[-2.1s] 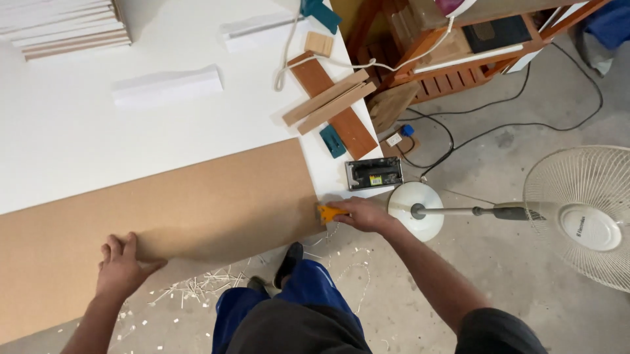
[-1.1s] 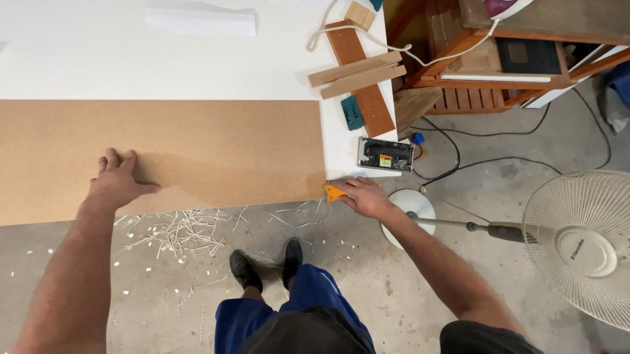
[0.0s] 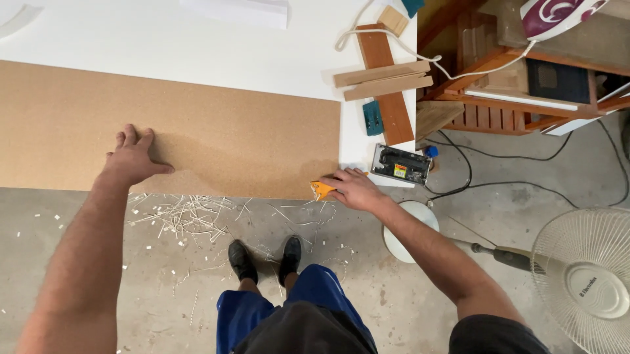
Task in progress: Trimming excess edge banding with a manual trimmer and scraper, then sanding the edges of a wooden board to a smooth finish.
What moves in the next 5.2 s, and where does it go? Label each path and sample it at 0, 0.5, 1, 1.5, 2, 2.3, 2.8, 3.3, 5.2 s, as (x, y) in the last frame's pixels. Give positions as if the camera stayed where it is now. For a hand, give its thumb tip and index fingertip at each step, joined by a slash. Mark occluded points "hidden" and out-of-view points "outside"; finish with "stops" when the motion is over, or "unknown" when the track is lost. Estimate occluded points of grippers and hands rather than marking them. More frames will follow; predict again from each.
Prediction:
orange scraper: (324, 189) (321, 190) (323, 193) (309, 196) (297, 193) (281, 186) (271, 187) (271, 173) (339, 156)
black hand sanding block: (401, 164) (401, 164) (401, 164) (401, 164) (401, 164) (401, 164) (401, 164) (401, 164) (355, 214)
left hand: (173, 170)/(149, 130) (172, 170)/(148, 130) (172, 169)/(150, 131) (172, 169)/(151, 131) (173, 170)/(151, 131) (173, 170)/(153, 132) (173, 170)/(153, 132) (171, 166)/(153, 132) (153, 165)/(164, 161)
right hand: (330, 193)/(319, 180) (326, 195)/(316, 181) (326, 199)/(320, 186) (311, 201)/(305, 187) (300, 199)/(292, 186) (283, 194)/(277, 179) (274, 193)/(266, 178) (270, 182)/(265, 163) (372, 190)/(355, 169)

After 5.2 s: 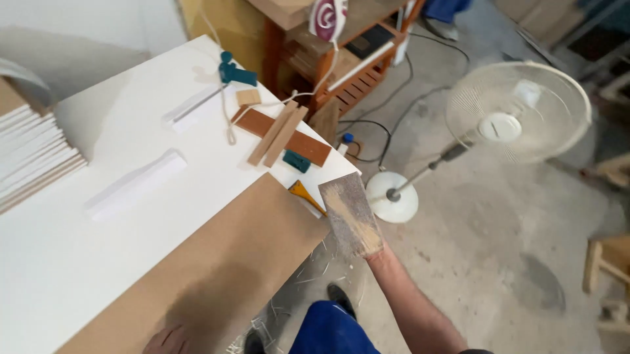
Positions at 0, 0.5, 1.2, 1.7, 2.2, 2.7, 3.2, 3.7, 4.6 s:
black hand sanding block: (350, 216) outside outside outside outside outside outside outside outside
left hand: (185, 341)/(189, 329) outside/(128, 347) outside outside outside outside outside outside outside
right hand: (345, 193)/(323, 192) outside/(323, 351) outside outside outside outside outside outside outside

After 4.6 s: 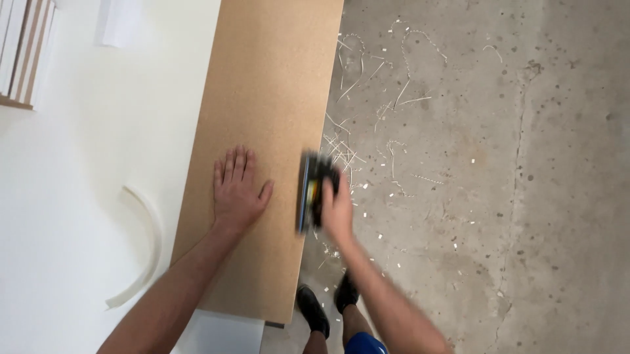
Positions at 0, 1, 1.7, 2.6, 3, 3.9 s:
black hand sanding block: (317, 192) (314, 164) (333, 108) (341, 61) (331, 83) (341, 30)
left hand: (270, 184)/(250, 153) (273, 188)/(253, 156) (268, 128)/(262, 116) (298, 0)/outside outside (297, 13)/outside
right hand: (325, 180)/(333, 165) (315, 152)/(325, 131) (341, 87)/(348, 77) (346, 34)/(354, 26) (337, 42)/(345, 33) outside

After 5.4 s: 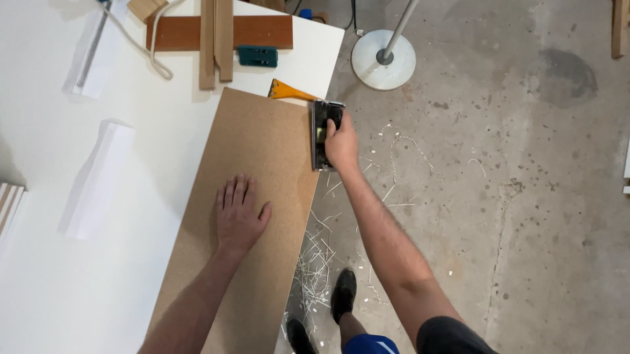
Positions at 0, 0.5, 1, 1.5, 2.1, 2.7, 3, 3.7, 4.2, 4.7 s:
orange scraper: (291, 92) (291, 92) (286, 90) (319, 194) (325, 146) (334, 120) (352, 158) (333, 229) (317, 192) (309, 211)
black hand sanding block: (328, 135) (324, 130) (245, 136) stops
left hand: (266, 204)/(251, 180) (266, 203)/(250, 180) (265, 203)/(251, 180) (265, 203)/(251, 179) (265, 203)/(251, 180) (266, 204)/(252, 183) (266, 202)/(252, 180) (227, 272)/(221, 258) outside outside
right hand: (331, 121)/(340, 110) (327, 117)/(336, 109) (290, 98)/(296, 79) (318, 199)/(311, 204) (322, 147)/(318, 151) (331, 119)/(325, 122) (350, 162)/(346, 164) (336, 237)/(335, 220) (315, 187)/(330, 184) (307, 210)/(312, 202)

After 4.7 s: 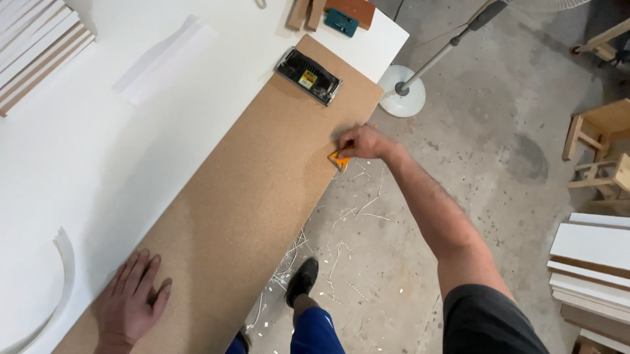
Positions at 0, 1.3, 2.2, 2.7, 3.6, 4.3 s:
orange scraper: (342, 158) (267, 278) outside outside outside outside
left hand: (166, 281)/(156, 258) (169, 283)/(158, 259) (169, 285)/(159, 261) (169, 286)/(158, 262) (169, 287)/(155, 263) (166, 294)/(165, 283)
right hand: (339, 158)/(345, 153) (263, 284)/(268, 270) outside outside outside outside

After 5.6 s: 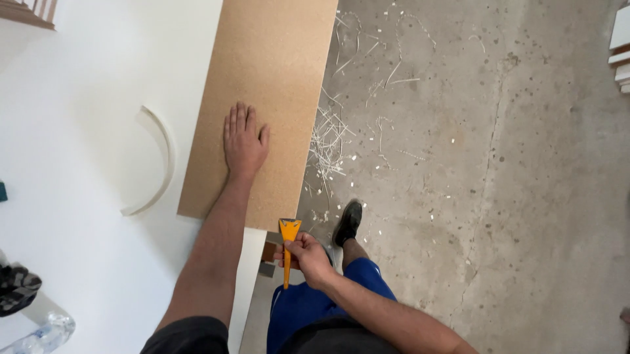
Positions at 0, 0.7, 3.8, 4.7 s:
orange scraper: (288, 239) (319, 82) outside hidden
black hand sanding block: hidden outside outside (329, 191)
left hand: (267, 126)/(250, 107) (266, 127)/(251, 109) (259, 138)/(252, 122) (268, 149)/(250, 120)
right hand: (287, 241)/(289, 242) (313, 93)/(312, 98) outside (336, 182)/(337, 176)

